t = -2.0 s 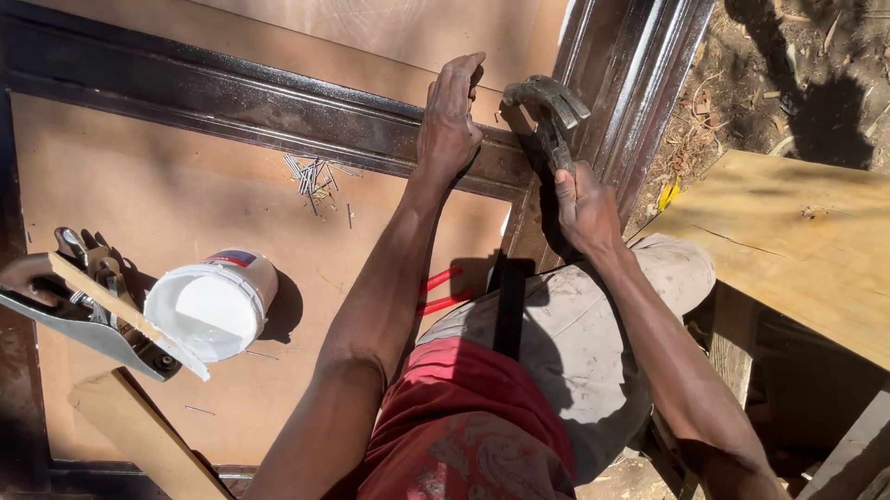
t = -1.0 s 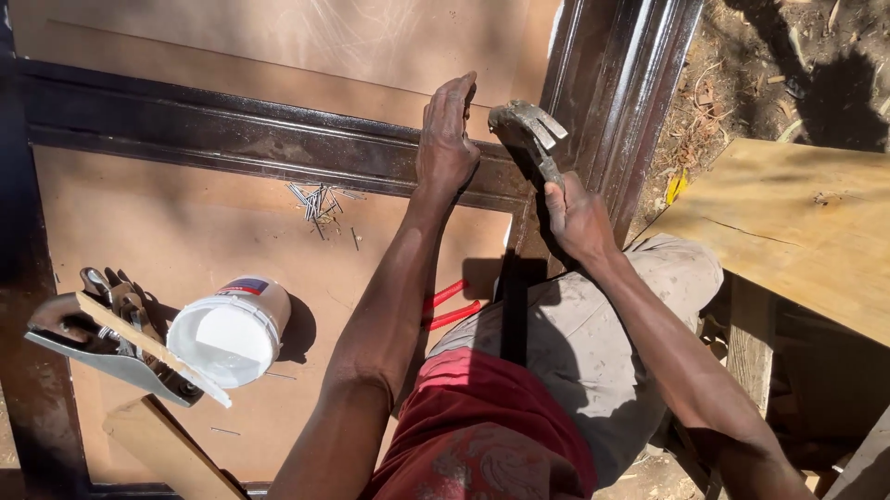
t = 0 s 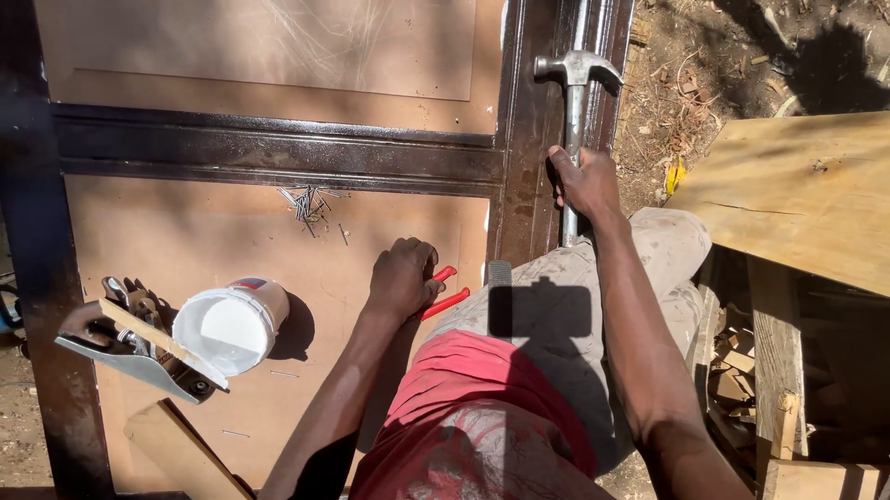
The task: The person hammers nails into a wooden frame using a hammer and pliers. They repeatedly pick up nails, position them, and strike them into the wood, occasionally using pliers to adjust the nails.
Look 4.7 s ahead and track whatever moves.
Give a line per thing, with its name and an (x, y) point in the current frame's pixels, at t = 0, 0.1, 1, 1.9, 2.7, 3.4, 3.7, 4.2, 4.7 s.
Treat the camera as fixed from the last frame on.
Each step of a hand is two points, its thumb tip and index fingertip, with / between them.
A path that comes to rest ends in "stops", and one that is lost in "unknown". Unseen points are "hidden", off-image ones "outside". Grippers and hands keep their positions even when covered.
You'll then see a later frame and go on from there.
steel claw hammer: (574, 122) (572, 123) (592, 143) (592, 143) (592, 143) (592, 143) (592, 143) (592, 177) (582, 135)
red-handled cutting pliers: (437, 294) (439, 291) (474, 176) (448, 176) (453, 184) (459, 180) (408, 242) (381, 306) (370, 298)
left hand: (447, 278)/(435, 260) (439, 285)/(431, 276) (443, 189)/(457, 171) (437, 160)/(441, 182) (443, 168)/(431, 196) (456, 158)/(428, 189) (418, 214)/(404, 231) (396, 297)/(380, 291) (394, 295)/(387, 283)
right hand: (560, 155)/(571, 180) (554, 163)/(578, 189) (464, 215)/(446, 184) (444, 215)/(415, 190) (448, 209)/(437, 207) (432, 202)/(441, 218) (462, 226)/(466, 217) (566, 165)/(567, 157) (558, 167)/(562, 165)

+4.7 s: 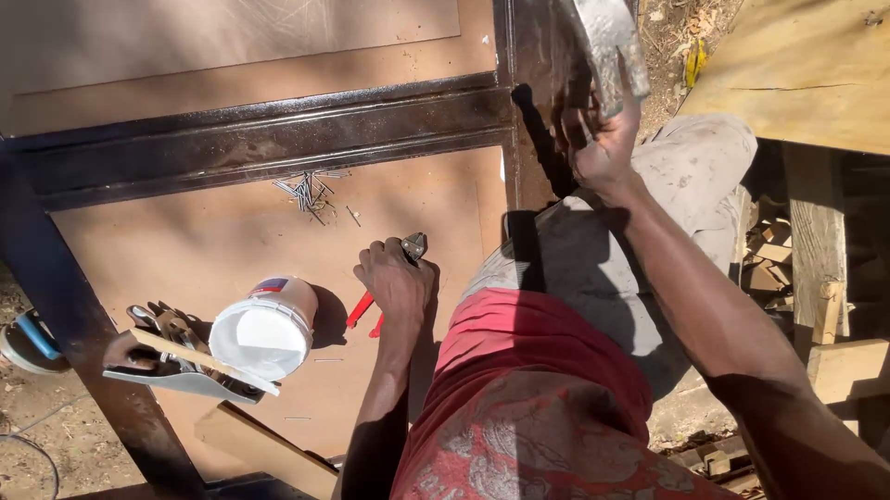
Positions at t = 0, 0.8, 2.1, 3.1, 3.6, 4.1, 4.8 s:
steel claw hammer: (601, 76) (566, 43) (586, 84) outside outside outside outside
red-handled cutting pliers: (389, 281) (374, 286) (412, 268) stops
left hand: (413, 271)/(403, 261) (417, 269)/(409, 258) (348, 218)/(346, 222) outside outside outside outside
right hand: (570, 109)/(574, 103) (556, 95)/(568, 122) (584, 99)/(614, 95) (628, 92)/(604, 103) (577, 76)/(560, 82) (628, 36)/(597, 66) (602, 53)/(573, 82)

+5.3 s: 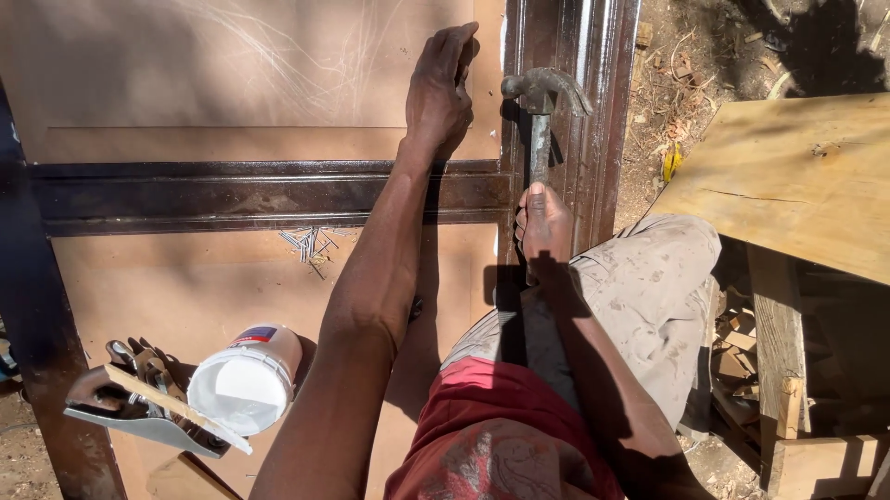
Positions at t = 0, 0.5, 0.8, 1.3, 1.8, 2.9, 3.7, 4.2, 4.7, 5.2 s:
steel claw hammer: (540, 142) (588, 153) (577, 153) (585, 155) (584, 150) (574, 106) outside outside outside outside
small steel nail: hidden hidden hidden hidden (370, 183) outside outside outside outside outside
left hand: (454, 82)/(475, 29) (397, 175)/(394, 166) (338, 253)/(320, 246) (326, 257)/(317, 248) (370, 186)/(367, 173) outside outside outside outside outside
right hand: (537, 188)/(524, 208) (558, 184)/(555, 194) (551, 184)/(548, 184) (555, 185)/(551, 185) (552, 183)/(547, 185) (573, 156)/(552, 142) (537, 24)/(556, 10) outside outside outside

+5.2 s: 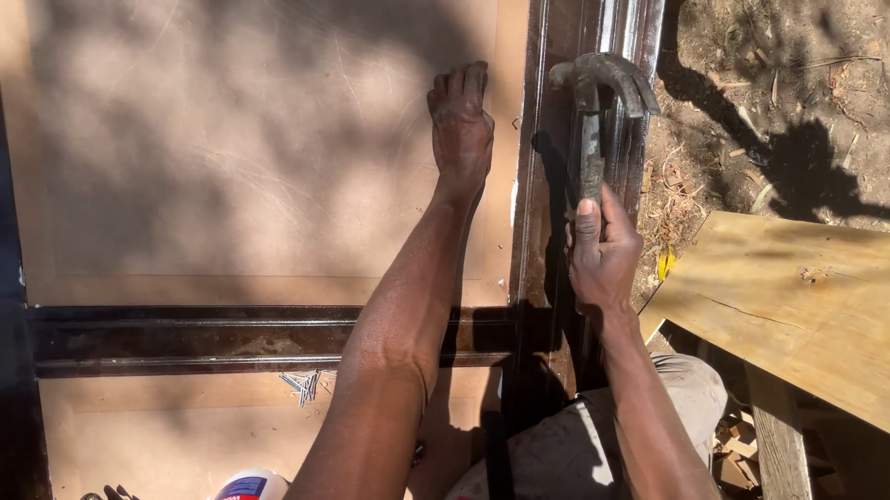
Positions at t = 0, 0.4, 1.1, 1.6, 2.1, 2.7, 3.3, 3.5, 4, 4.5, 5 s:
steel claw hammer: (592, 136) (555, 163) (579, 269) (589, 262) (595, 277) (597, 278) (590, 287) (605, 296) (148, 339) (1, 372) (42, 341)
small steel nail: hidden hidden hidden hidden hidden hidden (24, 315) (76, 319) (53, 331) stops
left hand: (466, 105)/(487, 72) (468, 107)/(489, 76) (464, 106)/(480, 83) (403, 391)/(400, 379) (354, 394)/(359, 386) (313, 370)/(313, 361) (34, 293)/(28, 286) (72, 307)/(72, 301) (72, 312)/(73, 310) (75, 320)/(57, 311) (53, 346)/(10, 340)
right hand: (588, 208)/(591, 191) (570, 216)/(573, 191) (557, 294)/(565, 287) (561, 287)/(565, 285) (565, 304)/(569, 295) (566, 310)/(570, 300) (565, 307)/(577, 287) (580, 320)/(571, 311) (211, 393)/(193, 341) (49, 413)/(46, 358) (88, 372)/(83, 329)

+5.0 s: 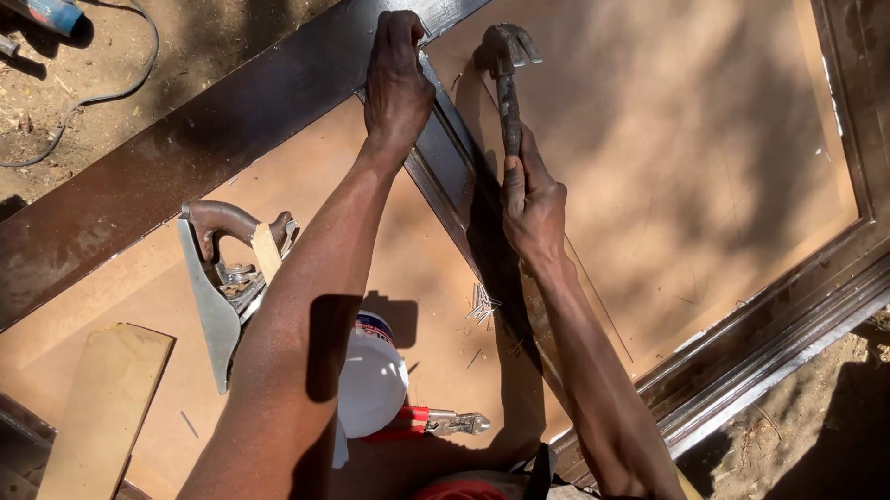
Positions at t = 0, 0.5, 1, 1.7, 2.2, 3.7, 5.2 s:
steel claw hammer: (508, 97) (500, 105) (579, 142) (608, 413) (633, 499) (631, 499) (597, 262)
small steel nail: hidden hidden hidden hidden hidden (469, 335) (534, 205)
left hand: (399, 68)/(420, 41) (404, 73)/(424, 48) (402, 72)/(422, 47) (393, 45)/(408, 40) (506, 349)/(500, 338) (467, 340)/(465, 336) (516, 195)/(535, 193)
right hand: (515, 155)/(516, 118) (504, 169)/(506, 133) (536, 217)/(574, 181) (588, 452)/(610, 420) outside/(625, 499) outside/(620, 496) (584, 315)/(602, 282)

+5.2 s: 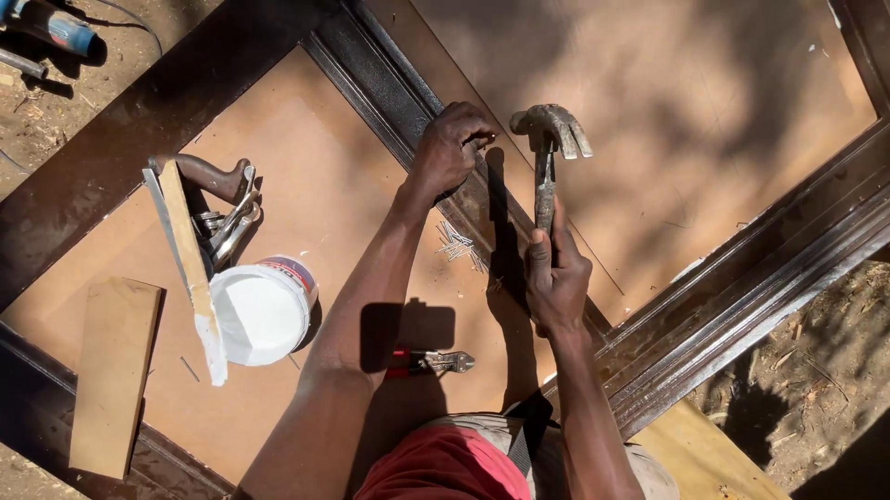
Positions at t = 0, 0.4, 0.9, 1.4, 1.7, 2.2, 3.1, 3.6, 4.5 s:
steel claw hammer: (545, 174) (564, 190) (621, 191) (585, 156) (515, 172) (594, 379) (614, 401) (624, 426) (630, 424)
left hand: (475, 131)/(490, 125) (441, 123)/(463, 78) (443, 118)/(464, 82) (446, 118)/(467, 80) (442, 109)/(466, 80) (437, 111)/(464, 88) (479, 266)/(473, 262) (465, 269)/(477, 272) (521, 265)/(535, 256)
right hand: (537, 230)/(555, 196) (539, 241)/(549, 221) (561, 252)/(596, 218) (560, 225)/(585, 193) (516, 220)/(525, 189) (583, 411)/(598, 386) (596, 421)/(601, 398) (622, 446)/(612, 412) (637, 442)/(618, 405)

